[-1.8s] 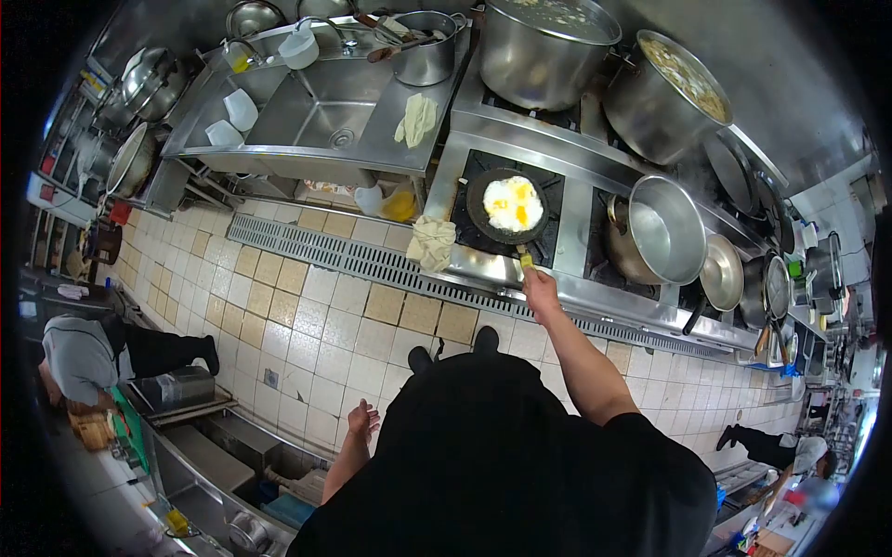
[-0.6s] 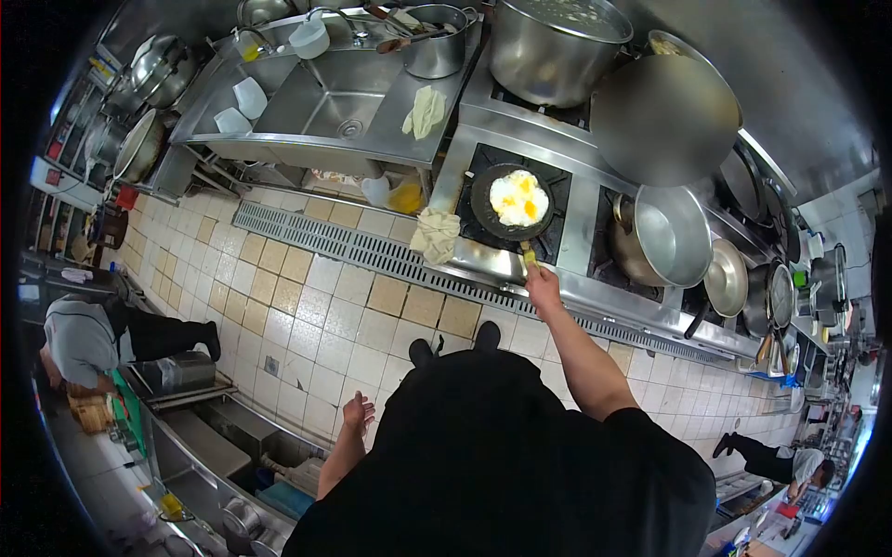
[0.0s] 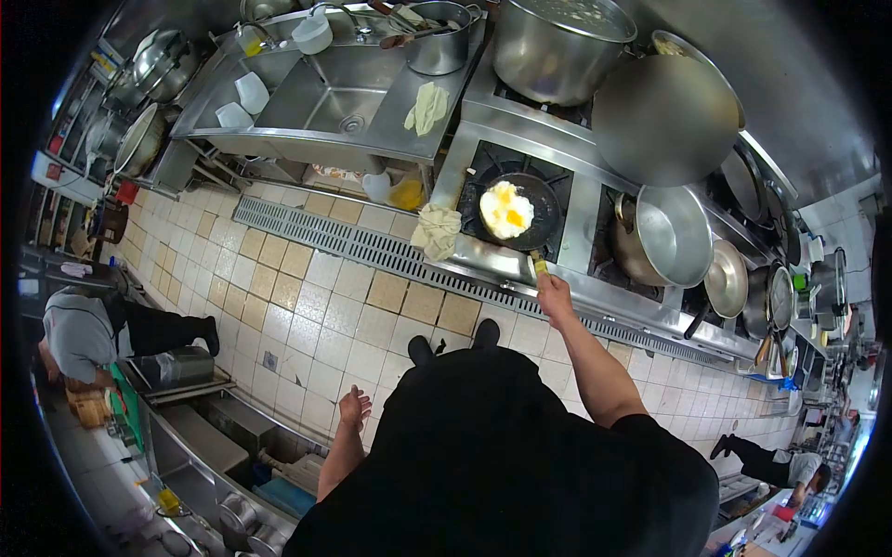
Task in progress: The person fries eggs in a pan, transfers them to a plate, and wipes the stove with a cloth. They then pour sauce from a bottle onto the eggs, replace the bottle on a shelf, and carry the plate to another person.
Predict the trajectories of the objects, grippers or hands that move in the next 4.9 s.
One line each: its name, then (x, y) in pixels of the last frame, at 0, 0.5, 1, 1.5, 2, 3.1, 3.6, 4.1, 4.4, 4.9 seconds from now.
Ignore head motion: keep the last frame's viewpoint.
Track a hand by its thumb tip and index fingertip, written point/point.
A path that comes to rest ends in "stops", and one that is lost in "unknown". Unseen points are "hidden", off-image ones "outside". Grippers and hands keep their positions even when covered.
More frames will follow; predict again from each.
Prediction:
black frying pan with yellow handle: (520, 213) (523, 205) (522, 201) (522, 202) (516, 201) (518, 206) (524, 198) (521, 195) (531, 202) (519, 193)
fried eggs: (506, 210) (519, 206) (523, 202) (528, 204) (520, 199) (506, 205) (517, 201) (523, 194) (525, 207) (514, 195)
right hand: (540, 272)/(537, 286) (538, 262)/(536, 277) (526, 258)/(522, 270) (527, 262)/(523, 274) (522, 260)/(521, 270) (534, 268)/(531, 283) (534, 258)/(532, 272) (531, 253)/(527, 266) (540, 259)/(536, 273) (528, 253)/(525, 265)

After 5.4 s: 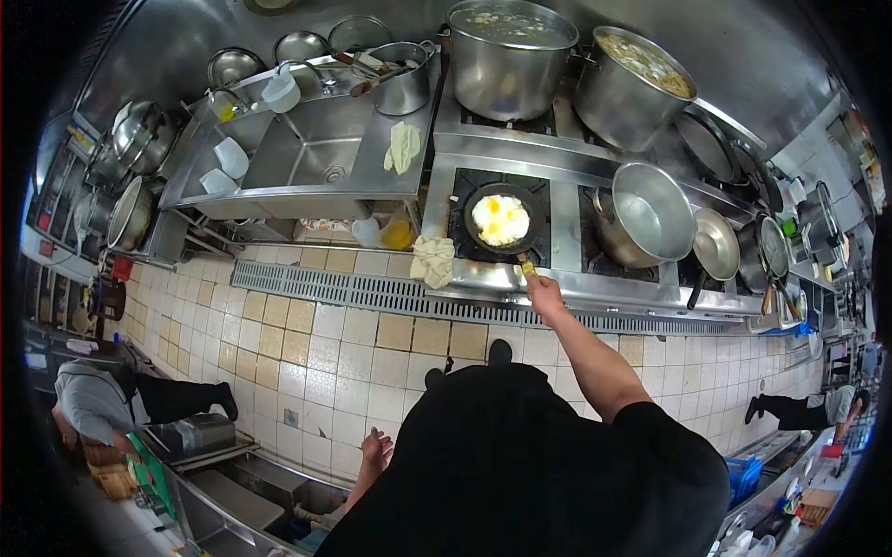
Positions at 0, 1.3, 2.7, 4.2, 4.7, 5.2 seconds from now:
black frying pan with yellow handle: (503, 220) (548, 203) (812, 261) (794, 249) (795, 245) (788, 227)
fried eggs: (500, 220) (541, 203) (809, 259) (792, 229) (795, 244) (788, 229)
mesh strainer with wooden handle: (774, 246) (774, 246) (785, 249) (803, 231) (809, 213) (788, 212)
left hand: (376, 425)/(384, 431) (391, 418)/(395, 429) (763, 296)/(758, 304) (777, 290)/(774, 284) (783, 291)/(779, 280) (763, 330)/(760, 322)
right hand: (527, 272)/(526, 285) (573, 282)/(566, 297) (810, 299)/(807, 307) (799, 279)/(797, 286) stops

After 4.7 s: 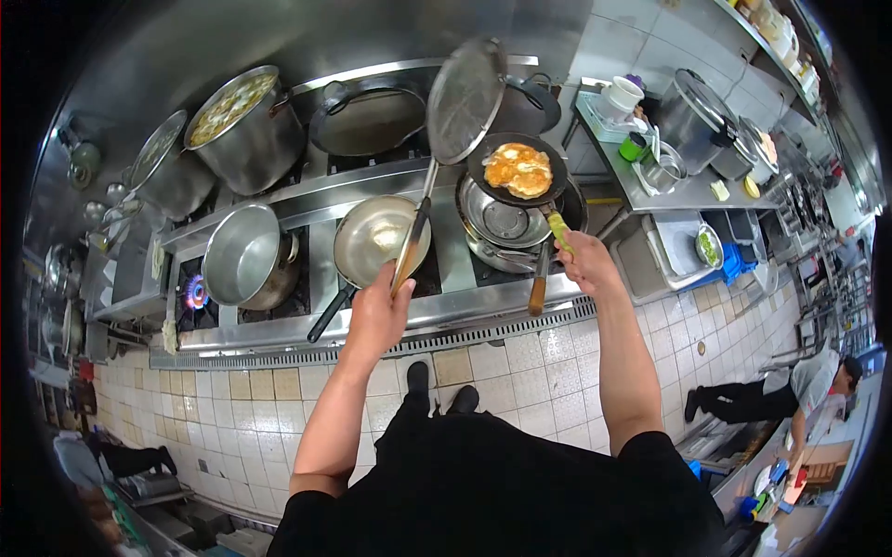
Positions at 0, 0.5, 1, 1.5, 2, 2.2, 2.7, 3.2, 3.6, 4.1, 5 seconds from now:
black frying pan with yellow handle: (519, 171) (354, 174) (169, 285) (192, 294) stops
fried eggs: (517, 170) (360, 176) (171, 288) (192, 295) stops
mesh strainer with wooden handle: (466, 102) (186, 217) (99, 407) (121, 440) (114, 383) (121, 316) (442, 171) (517, 190) stops
left hand: (410, 286)/(397, 270) (244, 381)/(258, 366) (179, 490)/(186, 484) (202, 519)/(208, 515) (187, 474)/(193, 467) (186, 438)/(192, 430) (330, 336)/(355, 323) (303, 414)/(310, 419) (300, 490)/(315, 495) (265, 497)/(280, 498) (236, 513)/(245, 517)
right hand: (568, 230)/(560, 246) (439, 242)/(434, 259) (190, 323)/(194, 332) (207, 324)/(211, 333) (225, 340)/(235, 347) (228, 404)/(233, 413) (376, 301)/(372, 301) (490, 265)/(473, 272) (509, 303)/(473, 295) (277, 391)/(280, 388) (168, 344)/(165, 328)

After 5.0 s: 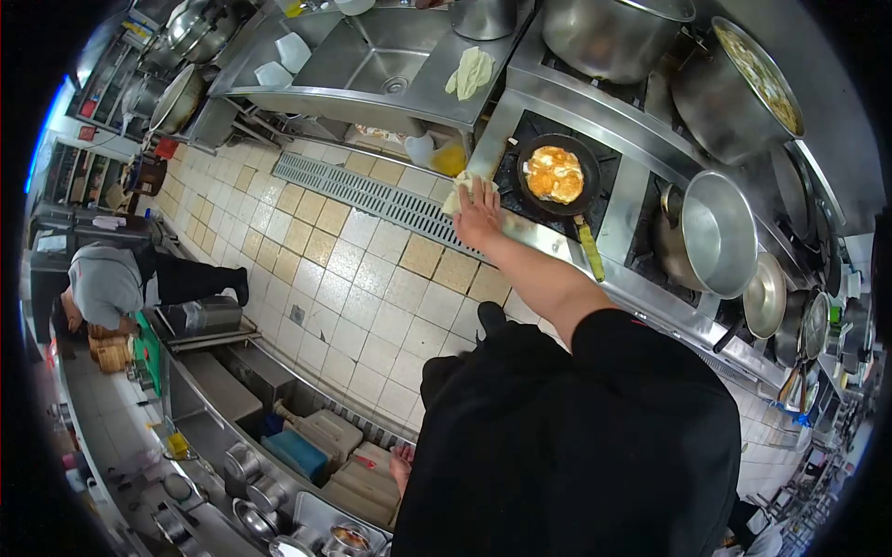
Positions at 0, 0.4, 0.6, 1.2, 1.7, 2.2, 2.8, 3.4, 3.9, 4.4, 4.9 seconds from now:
crumpled pale yellow cloth: (466, 195) (522, 231) (576, 267) (610, 230) (623, 205) (578, 287) (508, 83) (472, 192) (519, 263) (467, 186) (473, 197)
left hand: (405, 443)/(409, 446) (368, 412)/(368, 417) (332, 366)/(338, 374) (358, 327)/(360, 333) (378, 334)/(378, 340) (517, 279)/(514, 288) (340, 310)/(344, 314) (315, 273)/(318, 281) (335, 237)/(336, 244) (340, 231)/(342, 238) (345, 260)/(344, 267)
right hand: (462, 211)/(465, 184) (529, 260)/(523, 230) (576, 288)/(579, 258) (615, 250)/(613, 235) (626, 230)/(623, 208) (579, 313)/(578, 292) (513, 102)/(513, 87) (464, 216)/(467, 197) (517, 275)/(533, 261) (467, 212)/(466, 192) (514, 293)/(516, 296)

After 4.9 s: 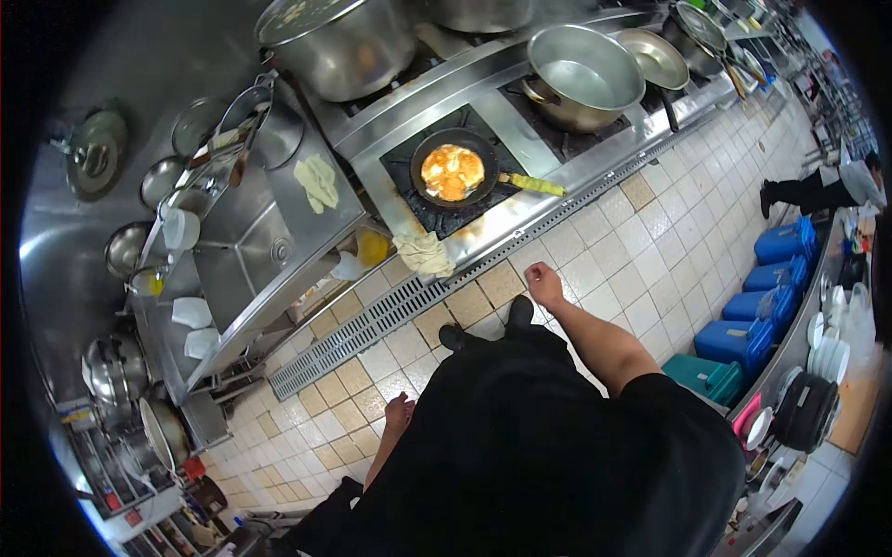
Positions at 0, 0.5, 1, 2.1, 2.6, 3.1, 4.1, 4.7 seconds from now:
black frying pan with yellow handle: (456, 168) (456, 168) (456, 168) (603, 61) (762, 46) (727, 22) (718, 17) (580, 264)
fried eggs: (452, 173) (452, 173) (452, 173) (582, 65) (754, 48) (719, 27) (696, 24) (696, 24)
left hand: (403, 393)/(408, 396) (375, 392)/(376, 394) (419, 434)/(412, 431) (471, 324)/(470, 331) (545, 308)/(538, 315) (605, 273)/(590, 270) (669, 296)/(668, 297) (675, 327)/(675, 328)
right hand: (526, 271)/(529, 271) (511, 234)/(508, 235) (544, 221)/(532, 240) (666, 151)/(665, 170) (772, 88)/(769, 99) (750, 49)/(754, 60) (771, 75)/(771, 84) (619, 260)/(625, 261)

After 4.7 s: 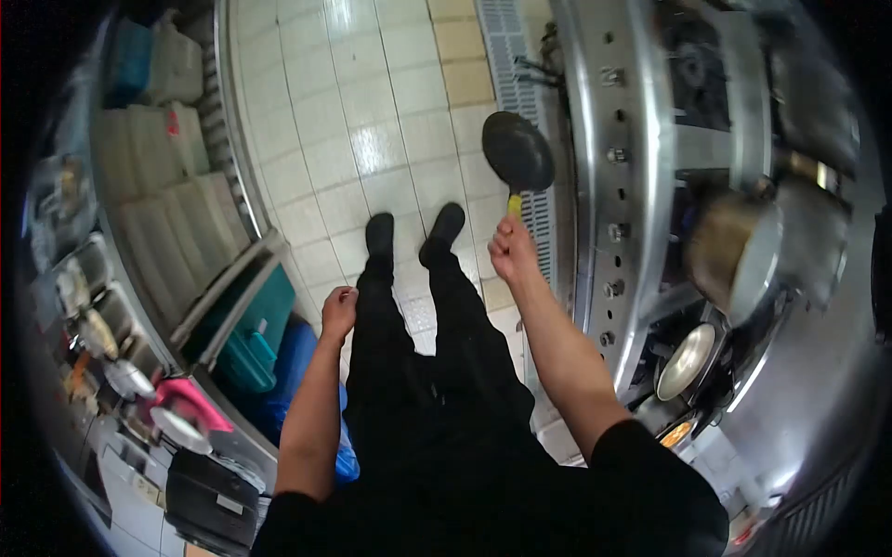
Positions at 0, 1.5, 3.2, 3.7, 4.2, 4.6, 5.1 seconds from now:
fried eggs: (676, 434) (676, 434) (676, 434) (676, 434) (676, 434) (685, 445) (691, 452)
mesh strainer with wooden handle: (677, 433) (677, 433) (677, 433) (677, 433) (677, 433) (682, 448) (686, 454)
white square plate: hidden hidden (293, 510) (307, 508) (332, 504) (367, 496) (544, 434)
left hand: (354, 290)/(351, 290) (382, 288)/(361, 272) (300, 513)/(299, 515) (307, 524)/(302, 516) (350, 519)/(344, 507) (364, 514)/(359, 499) (516, 461)/(520, 446)
right hand: (511, 209)/(508, 218) (525, 221)/(535, 229) (525, 396)/(527, 396) (573, 437)/(568, 433) (648, 442)/(644, 426) (646, 479)/(641, 476) (634, 485)/(628, 477)

